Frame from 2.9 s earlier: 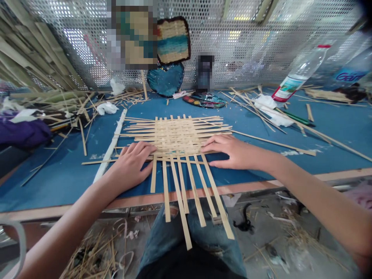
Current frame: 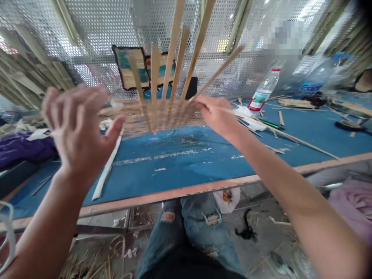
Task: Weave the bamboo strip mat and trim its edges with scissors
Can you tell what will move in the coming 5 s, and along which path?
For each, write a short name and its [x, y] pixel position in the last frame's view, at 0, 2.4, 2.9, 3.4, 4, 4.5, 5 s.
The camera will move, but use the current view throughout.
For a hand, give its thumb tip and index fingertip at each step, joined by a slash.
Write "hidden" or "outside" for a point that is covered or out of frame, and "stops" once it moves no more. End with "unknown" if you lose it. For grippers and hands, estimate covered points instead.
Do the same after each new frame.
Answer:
woven bamboo strip mat: hidden hidden [156, 154] [153, 166] [154, 170] [156, 173] [155, 174]
long thin bamboo strip: [294, 139] [296, 138] [307, 128] [261, 97] [237, 128] [231, 132] [227, 135]

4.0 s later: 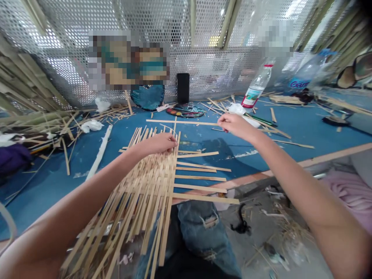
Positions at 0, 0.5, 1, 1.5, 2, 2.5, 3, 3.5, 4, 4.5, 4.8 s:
woven bamboo strip mat: [146, 175] [148, 177] [148, 178] [150, 183] [151, 183] [150, 182] [149, 179] stops
long thin bamboo strip: [232, 128] [229, 132] [225, 136] [220, 142] [213, 142] [207, 141] [206, 141] [208, 137] [207, 134] [212, 146] [216, 146]
left hand: [176, 145]/[175, 148] [182, 141]/[180, 134] [182, 137]/[178, 133] [182, 135]/[178, 140] [177, 139]/[179, 138] [178, 137]/[177, 137] [178, 135]/[179, 134] [176, 137]/[178, 137] [181, 141]/[179, 140] [171, 135]/[178, 130] [175, 133]/[171, 131]

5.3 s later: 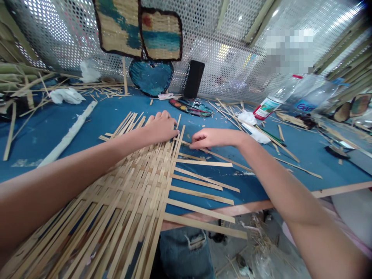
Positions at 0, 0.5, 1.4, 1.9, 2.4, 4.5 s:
long thin bamboo strip: [226, 160] [220, 158] [223, 162] [224, 163] [225, 163] [235, 162]
left hand: [179, 130]/[176, 125] [179, 131]/[179, 123] [183, 130]/[175, 133] [183, 134]/[177, 139] [184, 135]/[178, 137] unknown
right hand: [190, 149]/[200, 150] [180, 138]/[182, 130] [183, 133]/[184, 121] [184, 138]/[186, 121] [185, 138]/[185, 122] [188, 149]/[191, 149]

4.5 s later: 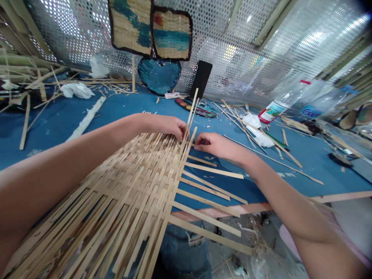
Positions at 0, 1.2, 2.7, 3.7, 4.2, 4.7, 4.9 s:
woven bamboo strip mat: hidden [140, 176] [146, 175] stops
long thin bamboo strip: [238, 164] [241, 169] [253, 169] [258, 156] [249, 163] stops
right hand: [193, 148]/[196, 148] [193, 154]/[197, 155] [204, 152]/[206, 156] [219, 142]/[221, 145] [214, 140]/[215, 140] [213, 139]/[213, 139] [212, 139]/[211, 139]

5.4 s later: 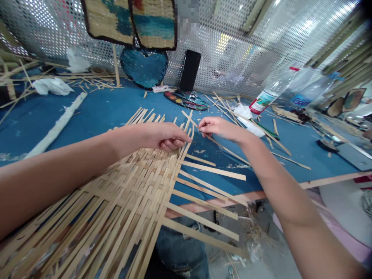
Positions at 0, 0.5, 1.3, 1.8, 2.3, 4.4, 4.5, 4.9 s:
long thin bamboo strip: [237, 156] [239, 156] [247, 153] [245, 157] [245, 157] [247, 156] [242, 144] [251, 158]
left hand: [193, 143]/[180, 141] [180, 141]/[185, 143] [183, 140]/[183, 139] [183, 138]/[185, 135] [186, 134]/[186, 136] unknown
right hand: [200, 131]/[200, 131] [208, 142]/[210, 144] [216, 144]/[212, 146] [210, 149]/[208, 151] [210, 149]/[208, 151] [184, 133]/[182, 132] [183, 134]/[181, 135] [189, 137]/[187, 131]

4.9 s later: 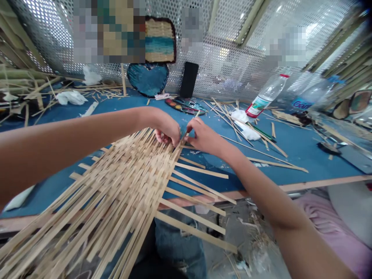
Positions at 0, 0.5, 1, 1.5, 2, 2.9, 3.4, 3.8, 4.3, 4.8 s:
woven bamboo strip mat: [133, 169] [134, 170] [135, 170] [134, 173] [134, 173] [134, 173] [133, 176] [131, 178] stops
long thin bamboo strip: [241, 158] [235, 165] [235, 167] [237, 157] [236, 157] [235, 166] [234, 168] [234, 168] [233, 167] [232, 157]
left hand: [179, 148]/[175, 147] [174, 147]/[173, 147] [178, 144]/[174, 146] [184, 144]/[175, 145] [182, 145]/[174, 146] [174, 148]/[178, 147] [178, 148]/[182, 135] unknown
right hand: [186, 139]/[184, 134] [185, 148]/[189, 154] [187, 149]/[195, 154] [192, 144]/[203, 148] [192, 150]/[200, 154] [186, 149]/[192, 154] [181, 142]/[179, 140] [177, 147]/[175, 147] [177, 146]/[175, 147] [177, 149]/[174, 150]

